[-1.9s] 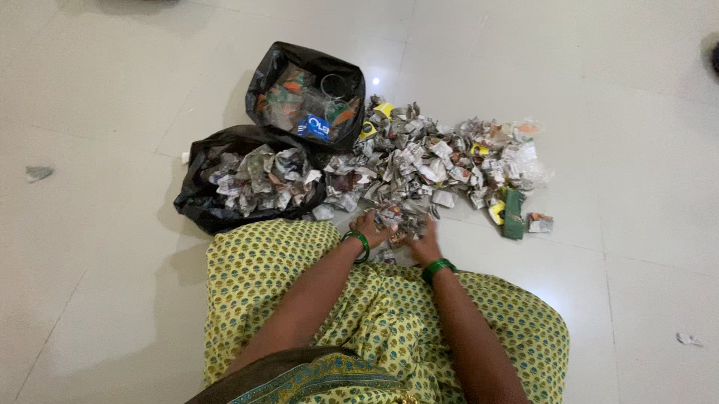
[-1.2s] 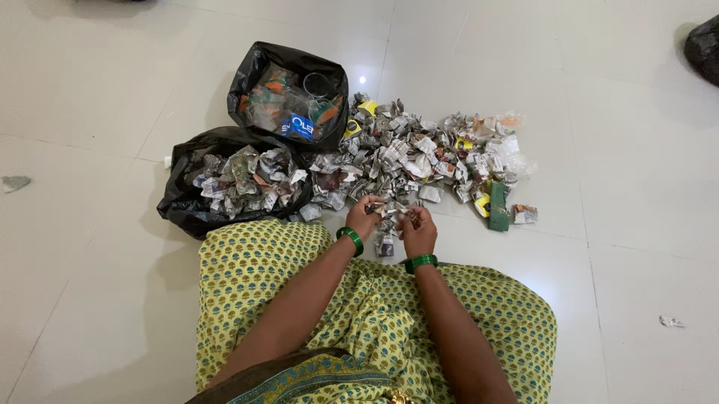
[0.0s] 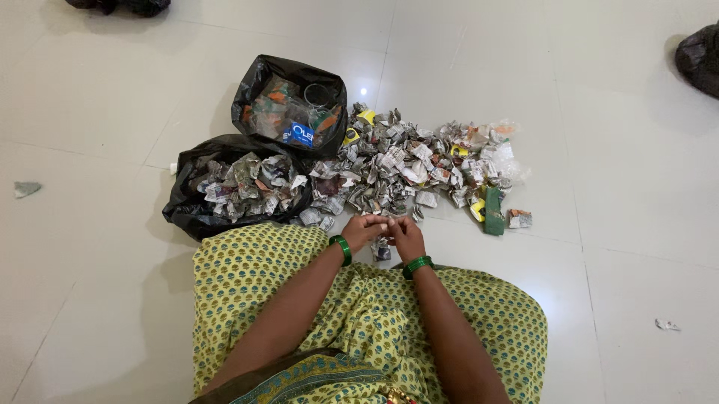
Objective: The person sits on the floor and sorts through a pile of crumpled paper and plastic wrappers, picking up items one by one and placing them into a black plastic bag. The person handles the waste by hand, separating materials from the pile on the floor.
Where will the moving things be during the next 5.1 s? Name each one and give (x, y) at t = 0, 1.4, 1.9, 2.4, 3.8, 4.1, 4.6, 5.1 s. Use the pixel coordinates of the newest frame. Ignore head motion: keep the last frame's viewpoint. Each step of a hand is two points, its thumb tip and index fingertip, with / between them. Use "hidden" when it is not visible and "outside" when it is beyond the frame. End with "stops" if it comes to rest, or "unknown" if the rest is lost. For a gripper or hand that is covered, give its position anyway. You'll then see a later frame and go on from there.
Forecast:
orange-brown printed paper scrap: (390, 223) (396, 236) (415, 230) (414, 225) (405, 230) (402, 233) (383, 235) (380, 242)
left hand: (383, 225)/(386, 221) (380, 235)/(384, 237) (374, 267)/(363, 255) (379, 294)/(369, 282) (371, 290)/(368, 284) (382, 253)/(374, 243) (374, 233)/(368, 235) (378, 239)/(378, 239)
right hand: (390, 222)/(390, 225) (405, 244)/(400, 236) (413, 233)/(415, 232) (412, 232)/(422, 215) (399, 235)/(400, 226) (395, 234)/(402, 228) (388, 237)/(390, 225) (385, 242)/(388, 230)

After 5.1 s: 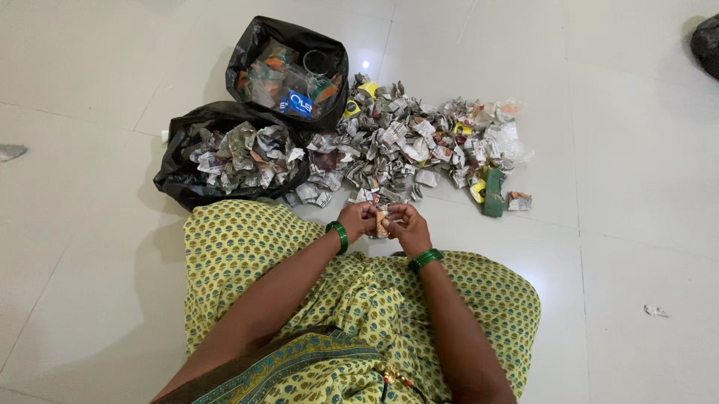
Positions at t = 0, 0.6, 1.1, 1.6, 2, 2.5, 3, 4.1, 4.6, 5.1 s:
right hand: (386, 222)/(389, 210) (383, 219)/(387, 213) (383, 224)/(382, 212) (390, 221)/(390, 213) (386, 222)/(384, 219) (387, 224)/(387, 220) (385, 225)/(387, 221) (383, 224)/(384, 219) stops

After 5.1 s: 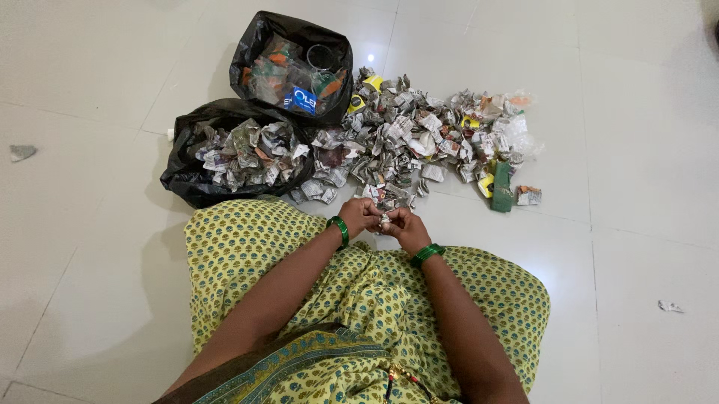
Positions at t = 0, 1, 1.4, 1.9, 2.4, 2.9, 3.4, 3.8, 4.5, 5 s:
purple, white and yellow paper scrap: (386, 228) (389, 224) (392, 222) (379, 219) (386, 208) (383, 208) (385, 203) (385, 202) (380, 205) (378, 210)
left hand: (379, 219)/(377, 216) (349, 185)/(346, 181) (342, 187)/(328, 177) (386, 231)/(379, 212) (385, 216)/(379, 214) (386, 214)/(383, 206) (381, 206)/(378, 201) (383, 204)/(379, 205) (376, 207)/(374, 209) (377, 208)/(374, 212)
right hand: (385, 225)/(386, 218) (380, 231)/(386, 211) (393, 227)/(407, 208) (374, 235)/(377, 210) (398, 210)/(398, 205) (393, 211)/(396, 208) (390, 210)/(396, 207) (393, 206)/(398, 204) (387, 209)/(396, 201) (381, 214)/(381, 210)

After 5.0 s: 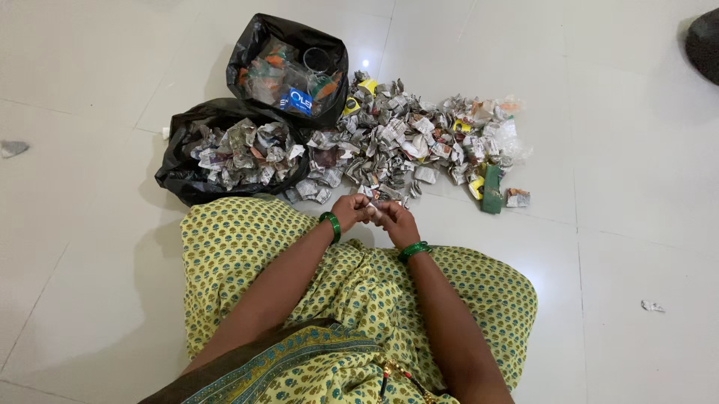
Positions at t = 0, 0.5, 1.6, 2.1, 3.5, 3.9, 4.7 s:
left hand: (373, 207)/(370, 210) (371, 198)/(368, 202) (365, 192)/(363, 200) (387, 219)/(377, 202) (374, 209)/(358, 220) (373, 207)/(361, 216) (372, 207)/(373, 200)
right hand: (377, 213)/(377, 209) (394, 202)/(391, 207) (387, 216)/(382, 205) (391, 210)/(396, 206) (387, 211)/(389, 210) (388, 210)/(388, 212) (391, 210)/(396, 198)

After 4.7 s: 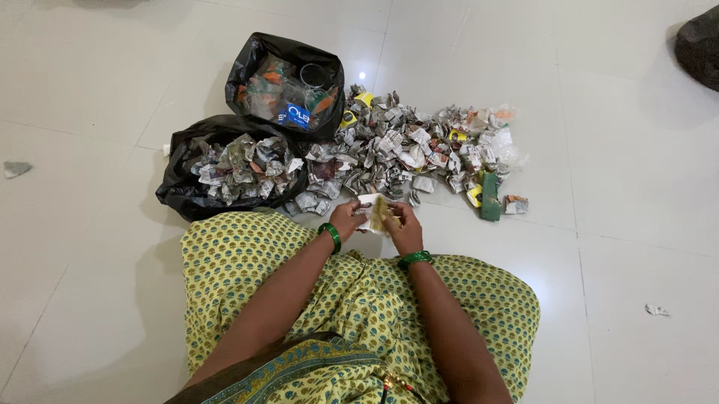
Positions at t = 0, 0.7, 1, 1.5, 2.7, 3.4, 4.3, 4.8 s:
right hand: (386, 217)/(391, 206) (392, 220)/(384, 214) (388, 215)/(387, 218) (380, 223)/(382, 221) (385, 223)/(381, 216) stops

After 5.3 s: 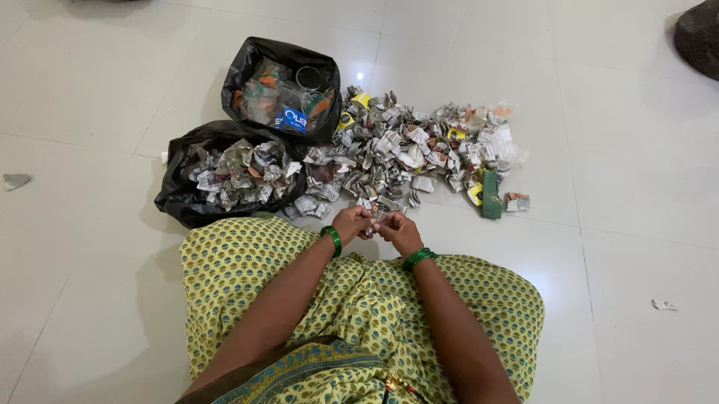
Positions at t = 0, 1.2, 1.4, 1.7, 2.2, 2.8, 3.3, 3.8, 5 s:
left hand: (373, 219)/(371, 220) (369, 220)/(371, 216) (367, 218)/(371, 217) (373, 222)/(372, 216) (373, 223)/(372, 219) (370, 219)/(367, 218) (373, 226)/(369, 222) (373, 234)/(368, 232) (361, 219)/(344, 202)
right hand: (377, 225)/(380, 222) (380, 225)/(380, 219) (383, 224)/(379, 220) (381, 222)/(378, 219) (378, 225)/(378, 220) (378, 229)/(376, 219) (381, 227)/(380, 223) (379, 234)/(379, 230) (391, 225)/(404, 208)

